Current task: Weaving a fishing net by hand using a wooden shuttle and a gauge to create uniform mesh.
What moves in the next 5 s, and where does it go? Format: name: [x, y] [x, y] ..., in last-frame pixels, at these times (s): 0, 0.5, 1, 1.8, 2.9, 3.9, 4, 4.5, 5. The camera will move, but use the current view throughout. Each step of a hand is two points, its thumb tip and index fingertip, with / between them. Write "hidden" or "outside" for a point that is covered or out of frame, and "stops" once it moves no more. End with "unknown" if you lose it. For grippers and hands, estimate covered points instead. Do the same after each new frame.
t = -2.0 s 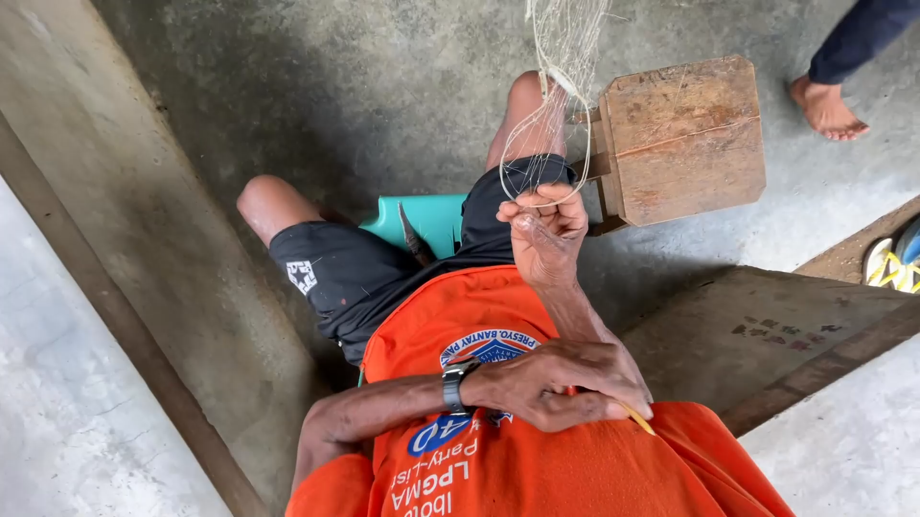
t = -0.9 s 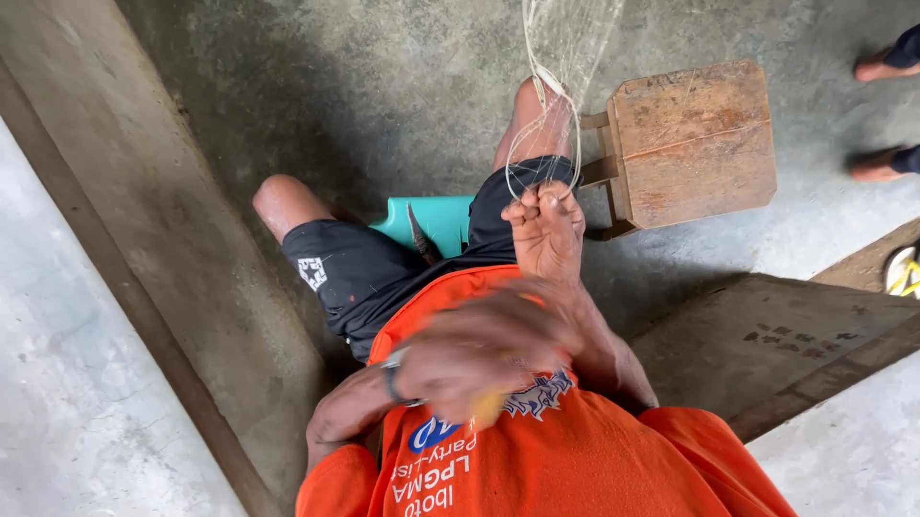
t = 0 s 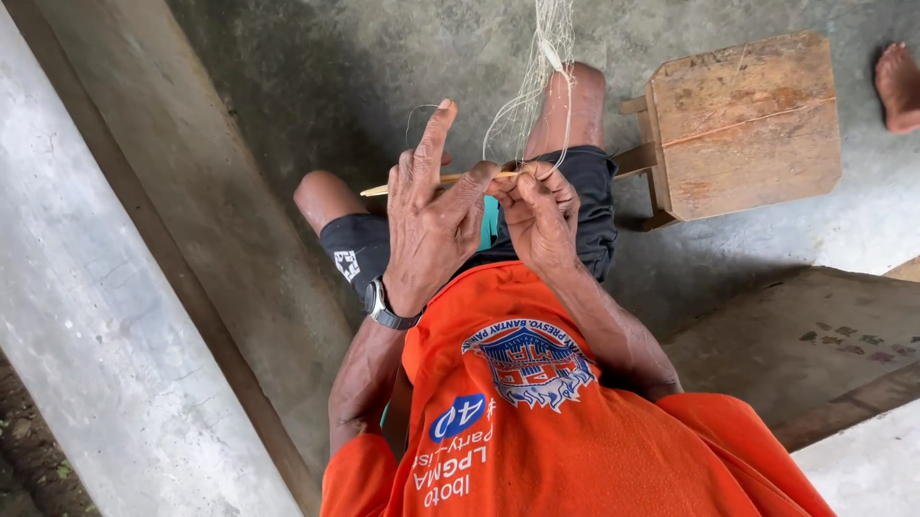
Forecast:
wooden netting shuttle: [443, 180] [448, 186] [442, 185] [474, 230] [460, 169] [513, 291] [516, 294] [460, 184] [489, 185]
white fishing net with cord and float: [546, 72] [539, 77] [543, 85] [541, 82] [583, 73] [537, 79] [548, 91] [576, 84] [562, 84]
left hand: [470, 175]/[490, 174] [494, 194]/[503, 180] [474, 188]/[489, 193] [460, 238]/[469, 218] [490, 160]/[508, 166] [505, 294]/[525, 281] [508, 297]/[531, 288] [503, 179]/[514, 173] [517, 204]/[528, 204]
right hand: [527, 182]/[517, 181] [520, 190]/[512, 189] [525, 198]/[518, 191] [520, 172]/[516, 171] [570, 173]/[550, 183] [521, 169]/[507, 171] [518, 186]/[521, 173] [575, 187]/[557, 184] [566, 198]/[553, 203]

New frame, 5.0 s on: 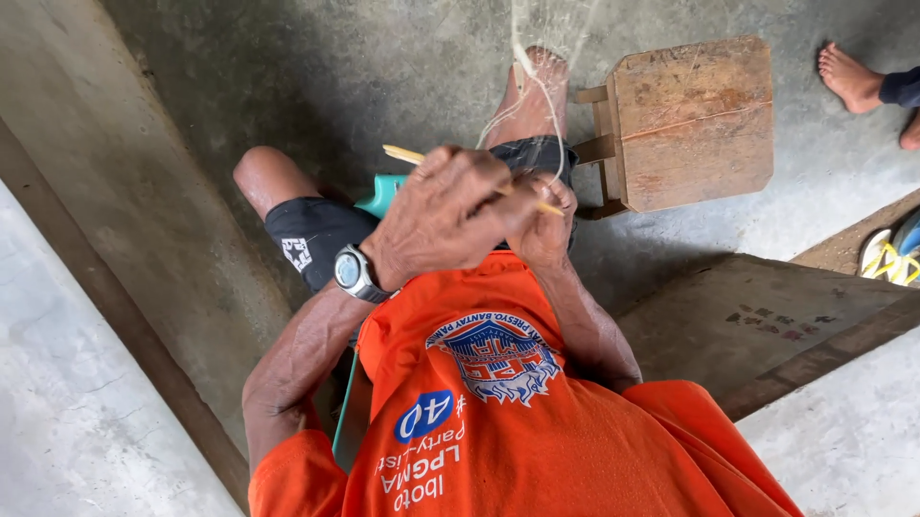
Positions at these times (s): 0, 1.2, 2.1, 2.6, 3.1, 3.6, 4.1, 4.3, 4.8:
wooden netting shuttle: [474, 180] [428, 192] [427, 169] [428, 179] [412, 176] [443, 192] [563, 347] [612, 383] [655, 432]
white fishing net with cord and float: [538, 72] [534, 66] [537, 81] [521, 84] [522, 86] [527, 85] [531, 76] [535, 76] [547, 61]
left hand: [505, 202]/[514, 201] [445, 193]/[474, 166] [460, 176]/[476, 184] [459, 191]/[472, 202] [458, 184]/[454, 195] [490, 218]/[494, 218] [581, 404]/[599, 392] [682, 401]/[686, 419] [625, 425]/[690, 406]
right hand: [539, 191]/[524, 196] [565, 169]/[520, 133] [558, 187]/[511, 157] [539, 197]/[497, 172] [545, 203]/[498, 186] [539, 197]/[499, 183] [554, 183]/[508, 172] [527, 205]/[511, 187] [502, 180]/[498, 163]

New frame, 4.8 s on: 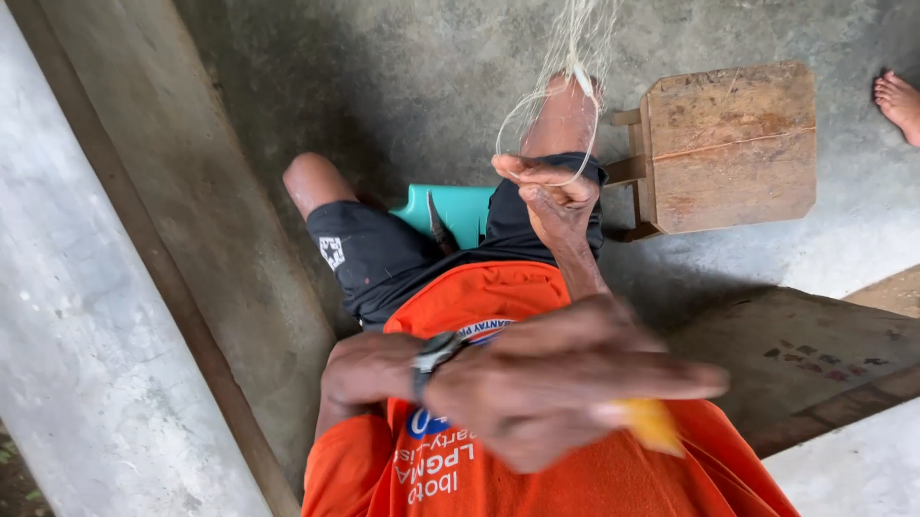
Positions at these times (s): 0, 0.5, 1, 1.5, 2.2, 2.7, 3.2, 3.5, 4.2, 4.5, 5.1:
wooden netting shuttle: [640, 416] [448, 187] [500, 221] [635, 368] [634, 388] [621, 377] [502, 386] [391, 219] [440, 212] [491, 314] [515, 297]
white fishing net with cord and float: [572, 80] [566, 86] [538, 89] [587, 98] [546, 104] [544, 111] [529, 106] [519, 101] [506, 109] [521, 96] [544, 89]
left hand: [612, 409]/[674, 395] [482, 182]/[506, 155] [531, 234]/[553, 214] [657, 386]/[674, 401] [617, 373]/[650, 382] [609, 370]/[638, 372] [477, 390]/[527, 368] [426, 216]/[441, 218] [471, 219]/[483, 211] [502, 362]/[531, 353] [499, 299]/[517, 290]
right hand: [525, 190]/[522, 174] [501, 217]/[503, 199] [504, 212]/[495, 200] [521, 198]/[526, 194] [505, 212]/[509, 206] [507, 232]/[511, 202] [499, 209]/[495, 204] [493, 201]/[490, 202] [484, 217]/[478, 211] [483, 187]/[475, 184] [524, 175]/[516, 166]

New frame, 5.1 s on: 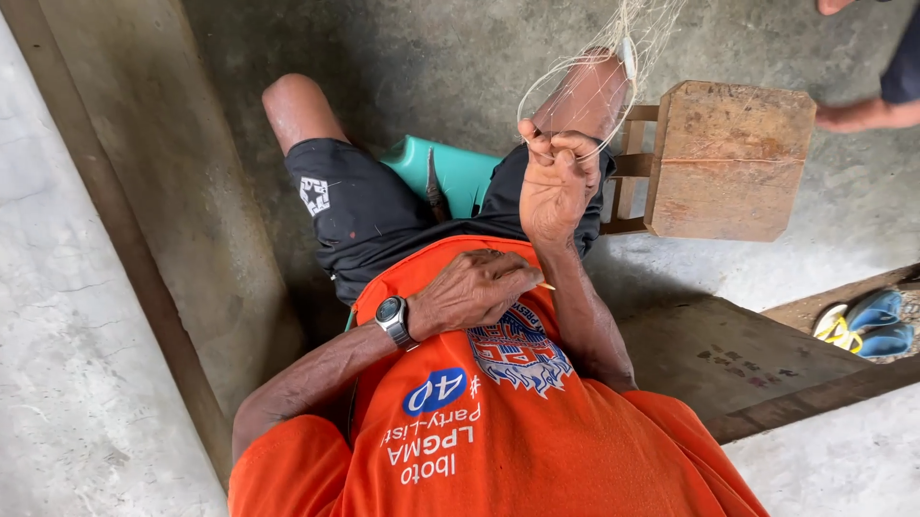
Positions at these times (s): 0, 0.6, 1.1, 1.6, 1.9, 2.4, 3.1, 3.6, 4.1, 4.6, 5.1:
wooden netting shuttle: [538, 284] [564, 292] [561, 322] [482, 154] [489, 146] [522, 155] [534, 273] [605, 328] [519, 134] [532, 137] [583, 147]
white fishing net with cord and float: [612, 66] [621, 77] [622, 79] [626, 89] [624, 91] [607, 84] [616, 78] [636, 92] [631, 81] [609, 77] [625, 74]
left hand: [521, 283]/[541, 277] [563, 292]/[578, 293] [585, 340]/[608, 346] [505, 154]/[530, 164] [534, 142]/[544, 151] [555, 176]/[568, 171] [518, 267]/[526, 270] [596, 323]/[609, 333] [564, 136]/[573, 148] [575, 152]/[570, 164] [615, 212]/[608, 207]
right hand: [567, 156]/[558, 144] [551, 163]/[556, 149] [568, 173]/[560, 170] [566, 175]/[555, 173] [569, 176]/[557, 175] [557, 179]/[541, 184] [570, 148]/[554, 146] [550, 173]/[564, 159] [587, 170]/[572, 173] [570, 182]/[555, 185] [577, 170]/[556, 179]

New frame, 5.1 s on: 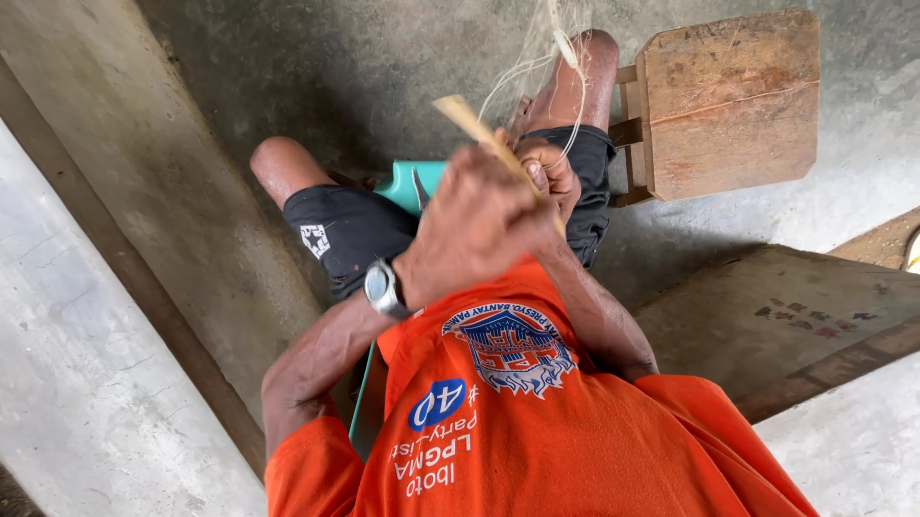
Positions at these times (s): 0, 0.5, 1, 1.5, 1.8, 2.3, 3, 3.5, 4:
wooden netting shuttle: [500, 154] [495, 291] [403, 250] [425, 181] [419, 206] [408, 199] [553, 299] [676, 286] [415, 189]
white fishing net with cord and float: [552, 60] [539, 68] [526, 71] [520, 70] [528, 70] [528, 74] [531, 83] [538, 77] [512, 69]
left hand: [548, 210]/[541, 206] [501, 323]/[511, 317] [480, 234]/[474, 249] [463, 178]/[485, 169] [475, 197]/[483, 195] [477, 191]/[473, 188] [587, 402]/[605, 380] [766, 317]/[779, 292] [475, 163]/[478, 167]
right hand: [529, 166]/[514, 178] [563, 155]/[510, 139] [522, 177]/[498, 132] [516, 183]/[491, 139] [535, 185]/[499, 135] [535, 189]/[494, 140] [568, 173]/[504, 181] [505, 202]/[510, 181] [462, 219]/[467, 200]

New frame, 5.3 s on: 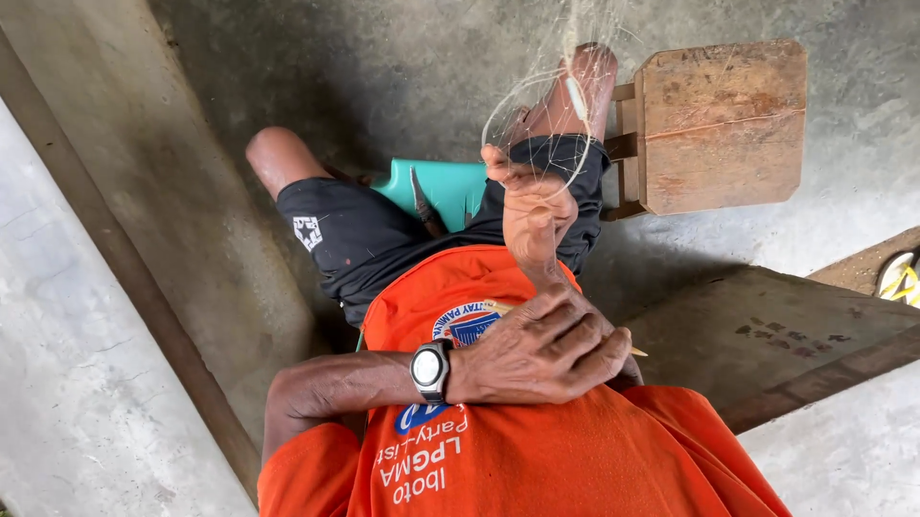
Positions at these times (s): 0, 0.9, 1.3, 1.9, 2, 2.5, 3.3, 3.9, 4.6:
wooden netting shuttle: [604, 339] [445, 159] [486, 187] [480, 268] [497, 269] [504, 272] [449, 210] [480, 154] [520, 307]
white fishing net with cord and float: [563, 89] [559, 86] [530, 89] [540, 103] [545, 103] [575, 94] [596, 89] [580, 101] [575, 98]
left hand: [612, 351]/[623, 334] [477, 158]/[495, 165] [517, 198]/[534, 195] [468, 272]/[482, 262] [481, 274]/[498, 261] [493, 267]/[501, 268] [486, 212]/[506, 216] [518, 161]/[519, 174] [512, 302]/[520, 300]
right hand: [541, 216]/[511, 191] [523, 186]/[499, 190] [496, 194]/[490, 199] [504, 186]/[484, 197] [508, 189]/[489, 191] [536, 192]/[516, 186] [555, 178]/[523, 185] [545, 198]/[533, 201] [536, 194]/[507, 193]

